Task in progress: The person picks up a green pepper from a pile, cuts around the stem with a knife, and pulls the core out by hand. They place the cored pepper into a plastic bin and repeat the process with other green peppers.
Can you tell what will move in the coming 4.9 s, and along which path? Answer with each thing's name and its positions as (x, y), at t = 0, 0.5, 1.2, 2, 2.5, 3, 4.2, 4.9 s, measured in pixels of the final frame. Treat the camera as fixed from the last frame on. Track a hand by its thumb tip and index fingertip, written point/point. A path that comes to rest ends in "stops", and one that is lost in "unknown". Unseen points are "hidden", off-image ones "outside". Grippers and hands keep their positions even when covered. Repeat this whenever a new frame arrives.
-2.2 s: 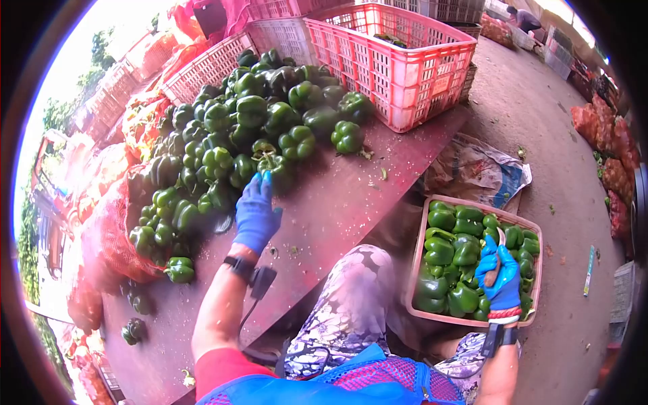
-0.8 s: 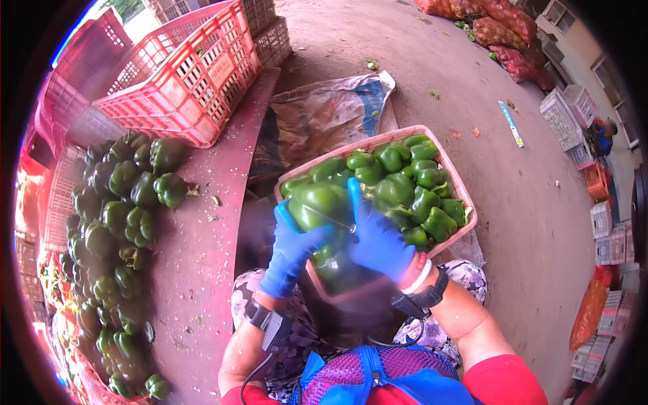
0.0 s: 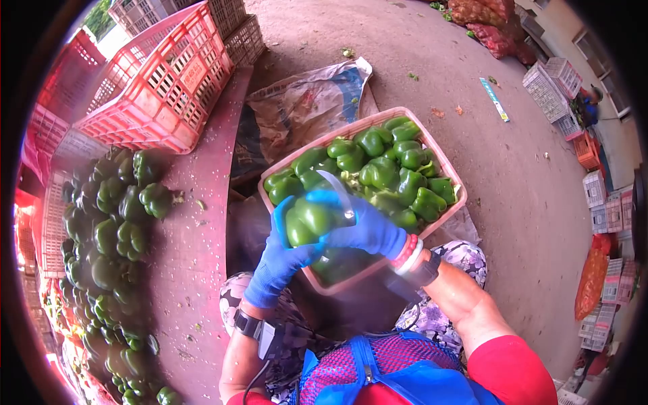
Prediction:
curved knife with wooden handle: (347, 210) (380, 195) (374, 200) (352, 224) (344, 236) (362, 228) (341, 273) (352, 248)
large green bell pepper: (312, 221) (326, 232) (261, 198) (292, 223) (322, 225) (333, 231) (263, 225) hidden
left hand: (319, 245)/(301, 203) (281, 251)/(306, 213) (264, 205)/(255, 182) (287, 218)/(272, 193) (318, 227)/(307, 210) (324, 231)/(320, 219) (256, 205)/(258, 199) (330, 274)/(306, 261)
right hand: (324, 244)/(313, 190) (377, 220)/(334, 193) (364, 212)/(381, 190) (335, 237)/(330, 218) (329, 250)/(334, 207) (343, 245)/(339, 191) (346, 271)/(325, 259) (336, 268)/(334, 236)

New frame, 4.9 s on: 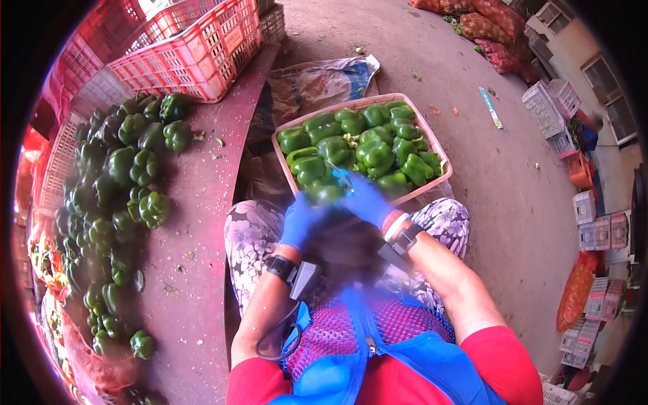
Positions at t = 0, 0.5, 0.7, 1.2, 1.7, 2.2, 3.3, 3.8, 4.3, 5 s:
curved knife with wooden handle: (349, 185) (335, 188) (337, 188) (342, 193) (323, 177) (353, 190) (338, 202) (334, 203) stops
left hand: (328, 205)/(307, 197) (345, 211)/(327, 199) (349, 206)/(331, 194) (337, 212)/(320, 190) (326, 201)/(319, 178) (318, 202)/(307, 201) (340, 225)/(318, 208) (334, 220)/(320, 211) (328, 220)/(322, 219) (334, 222)/(321, 212)
right hand: (333, 202)/(335, 175) (337, 202)/(337, 189) (339, 203)/(338, 188) (330, 207)/(340, 192) (320, 194)/(322, 178) (340, 201)/(348, 184) (345, 220)/(328, 195) (342, 219)/(334, 196) (342, 215)/(334, 197) (335, 211)/(324, 194)

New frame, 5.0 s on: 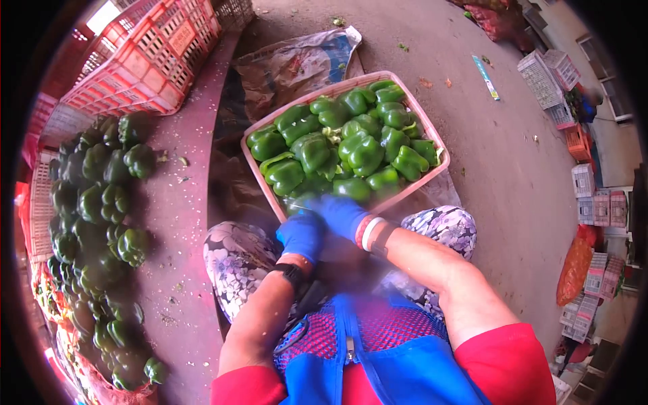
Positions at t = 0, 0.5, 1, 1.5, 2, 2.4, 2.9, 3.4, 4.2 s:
curved knife with wooden handle: (316, 210) (324, 197) (320, 194) (322, 194) (325, 270) (318, 257) (326, 236) (322, 203) (310, 213)
large green bell pepper: hidden hidden hidden hidden (289, 272) (287, 274) (304, 258) (288, 223) (305, 236)
left hand: (321, 230)/(306, 219) (321, 226)/(299, 213) (326, 224)/(302, 210) (317, 213)/(312, 204) (260, 246)/(299, 247) (258, 270)/(294, 264) (317, 264)/(323, 247) (305, 230)/(308, 218) (315, 244)/(311, 223)
right hand: (320, 218)/(307, 201) (312, 210)/(315, 208) (310, 205)/(314, 200) (312, 204)/(314, 201) (302, 288)/(286, 250) (299, 269)/(302, 265) (305, 246)/(304, 246) (304, 206)/(309, 217) (292, 224)/(293, 229)

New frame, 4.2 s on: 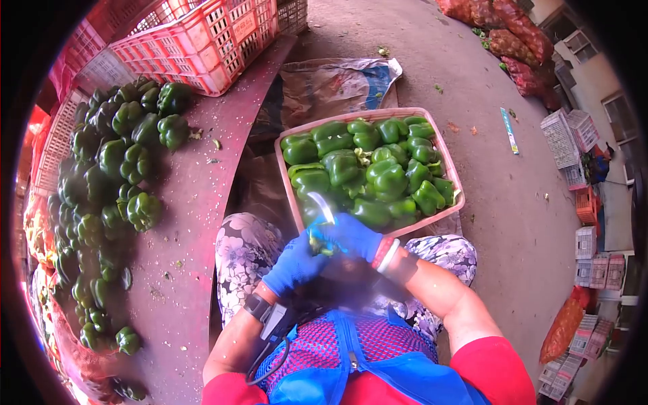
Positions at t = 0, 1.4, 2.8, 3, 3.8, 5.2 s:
curved knife with wooden handle: (331, 222) (307, 190) (336, 199) (336, 200) (369, 194) (358, 217)
green bell pepper: (144, 210) (267, 206) (310, 179) (312, 177) (339, 192) (283, 157)
left hand: (329, 253)/(330, 232) (279, 213)/(267, 173) (315, 199)/(300, 175) (322, 195)/(298, 170) (337, 218)/(334, 181) (263, 154)/(291, 142)
right hand: (313, 228)/(311, 234) (306, 178)/(287, 191) (330, 205)/(342, 153) (333, 207)/(351, 157) (344, 216)/(341, 168) (358, 217)/(363, 208)

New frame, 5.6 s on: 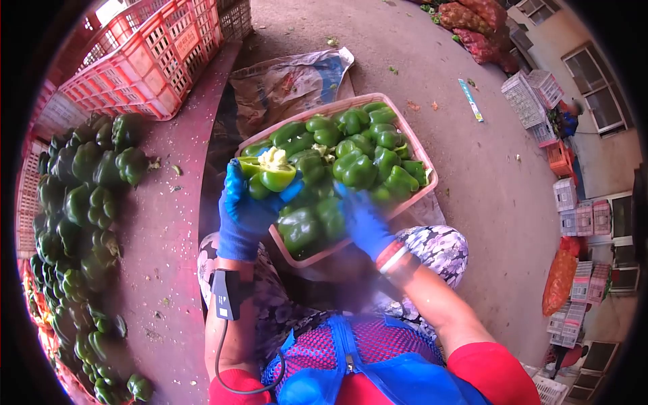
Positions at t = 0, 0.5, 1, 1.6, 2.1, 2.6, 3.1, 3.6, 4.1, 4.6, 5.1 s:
curved knife with wooden handle: (342, 211) (347, 189) (351, 207) (344, 195) (371, 171) (388, 84) (375, 101) (391, 93) (384, 84) (414, 101) (328, 164)
green bell pepper: (266, 172) (314, 180) (322, 221) (310, 212) (331, 177) (383, 91) (372, 107) (379, 107) stops
left hand: (227, 164)/(272, 150) (305, 185)/(299, 165) (325, 231)/(304, 211) (303, 199)/(299, 186) (277, 165)/(265, 166) (275, 165)/(265, 169) (276, 170)/(268, 173) (281, 176)/(272, 178) (267, 165)/(273, 161) (162, 270)/(161, 264) (110, 281)/(94, 274)
right hand: (341, 204)/(344, 194) (331, 195)/(320, 191) (328, 224)/(324, 194) (324, 198)/(316, 209) (349, 179)/(342, 165) (379, 100)/(389, 84) (371, 109)/(373, 93) (382, 97)/(388, 87) (373, 92)/(381, 92) (410, 71)/(402, 79) (315, 140)/(295, 144)

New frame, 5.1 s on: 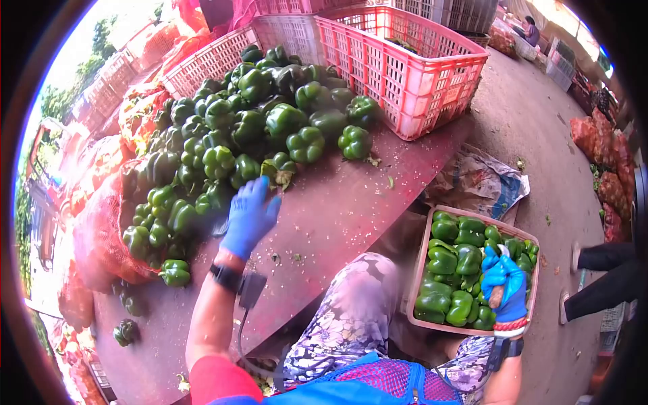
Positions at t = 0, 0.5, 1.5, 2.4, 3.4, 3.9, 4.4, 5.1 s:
curved knife with wooden handle: (502, 273) (485, 277) (560, 300) (561, 319) (517, 291) (499, 270) (503, 257) (492, 258)
broken green pepper piece with core: (278, 171) (289, 179) (455, 239) (563, 304) (507, 284) (493, 260) (310, 287) hidden
left hand: (277, 201)/(265, 181) (288, 178)/(287, 172) (456, 252)/(459, 250) (516, 256)/(530, 233) (499, 279)/(498, 278) (489, 255)/(490, 255) (319, 287)/(324, 285) (258, 180)/(245, 178)
right hand: (507, 253)/(494, 246) (485, 265)/(472, 261) (568, 289)/(562, 284) (567, 310)/(563, 302) (514, 277)/(509, 281) (505, 248)/(488, 249) (497, 263)/(504, 260) (491, 246)/(482, 234)

